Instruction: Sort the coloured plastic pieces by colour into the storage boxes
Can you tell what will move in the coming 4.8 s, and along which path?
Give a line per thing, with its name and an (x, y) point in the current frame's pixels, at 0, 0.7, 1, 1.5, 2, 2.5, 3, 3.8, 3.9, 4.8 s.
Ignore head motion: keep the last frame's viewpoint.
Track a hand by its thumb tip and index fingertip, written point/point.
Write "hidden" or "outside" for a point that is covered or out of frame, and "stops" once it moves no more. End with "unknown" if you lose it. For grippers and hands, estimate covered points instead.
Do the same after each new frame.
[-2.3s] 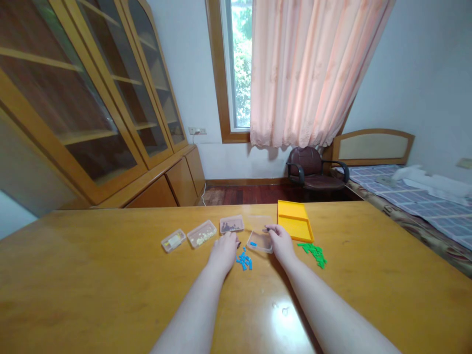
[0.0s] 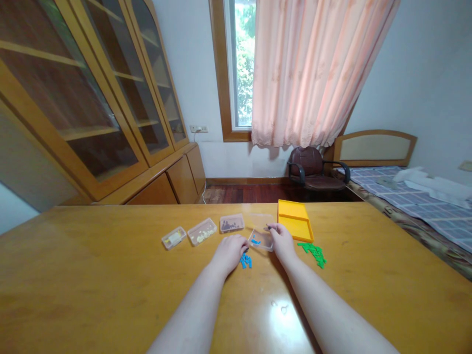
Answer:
left hand: (246, 247)/(247, 249) (232, 250)/(233, 249) (237, 247)/(235, 251) (238, 244)/(238, 243) (244, 239)/(247, 235) (229, 256)/(231, 251) (238, 251)/(238, 254) (245, 246)/(244, 248) (246, 252)/(245, 252) (240, 250)/(240, 248)

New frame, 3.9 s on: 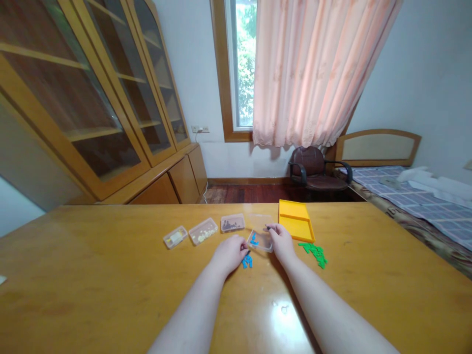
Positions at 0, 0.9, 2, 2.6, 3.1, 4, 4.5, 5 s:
left hand: (246, 251)/(246, 251) (241, 250)/(241, 248) (243, 235)/(246, 232) (244, 254)/(246, 251) (244, 252)/(244, 250) (244, 249)/(245, 249) (244, 248)/(244, 249) (243, 245)/(243, 247)

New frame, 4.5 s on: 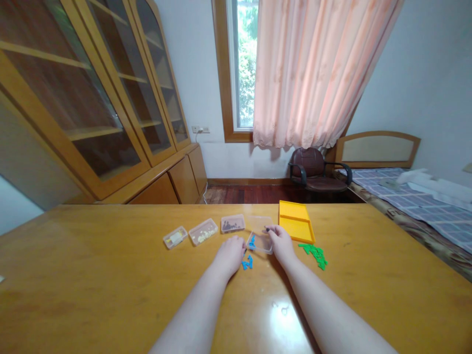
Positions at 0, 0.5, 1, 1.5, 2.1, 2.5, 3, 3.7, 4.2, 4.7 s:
left hand: (244, 248)/(244, 250) (243, 246)/(243, 248) (242, 245)/(244, 248) (240, 245)/(240, 248) (234, 245)/(236, 246) (234, 253)/(237, 251) (238, 252)/(239, 254) (239, 251)/(242, 251) (240, 251)/(241, 254) (246, 245)/(248, 244)

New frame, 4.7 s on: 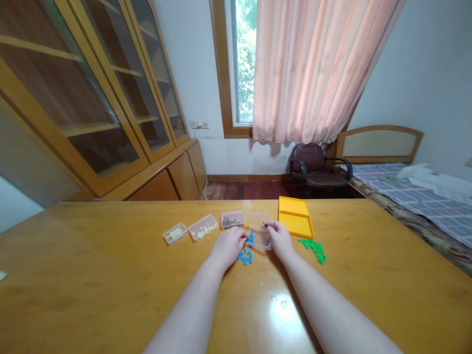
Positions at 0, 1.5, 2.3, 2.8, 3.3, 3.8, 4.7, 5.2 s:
left hand: (245, 240)/(247, 239) (246, 242)/(248, 242) (249, 260)/(250, 259) (252, 249)/(253, 248) (248, 255)/(246, 252) (246, 257)/(246, 259) (238, 244)/(239, 245) (241, 237)/(245, 227)

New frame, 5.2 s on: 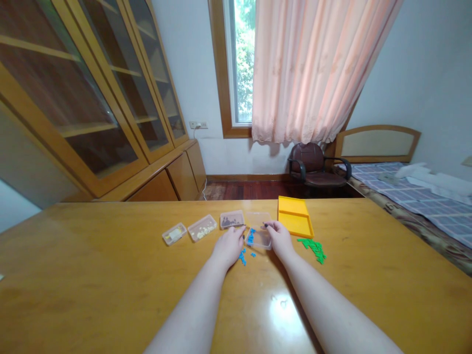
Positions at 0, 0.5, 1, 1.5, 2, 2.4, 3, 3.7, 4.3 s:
left hand: (241, 237)/(245, 228) (242, 237)/(245, 234) (242, 239)/(242, 239) (242, 233)/(243, 233) (243, 244)/(241, 246) (244, 250)/(243, 250) (242, 250)/(243, 250) (247, 242)/(251, 242) (249, 255)/(251, 257)

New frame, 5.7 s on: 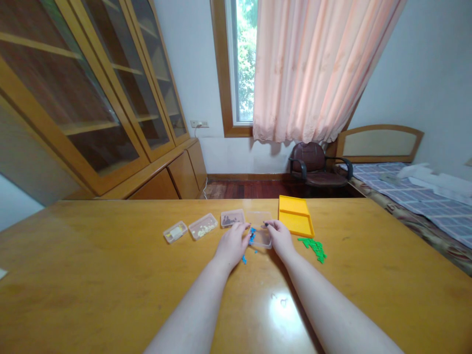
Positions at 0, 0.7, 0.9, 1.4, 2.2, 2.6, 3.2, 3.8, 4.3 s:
left hand: (248, 235)/(250, 228) (253, 252)/(254, 255) (247, 252)/(248, 255) (244, 237)/(247, 232) (243, 252)/(242, 254) (246, 235)/(249, 229) (238, 248)/(238, 249) (247, 236)/(249, 230) (232, 256)/(234, 250)

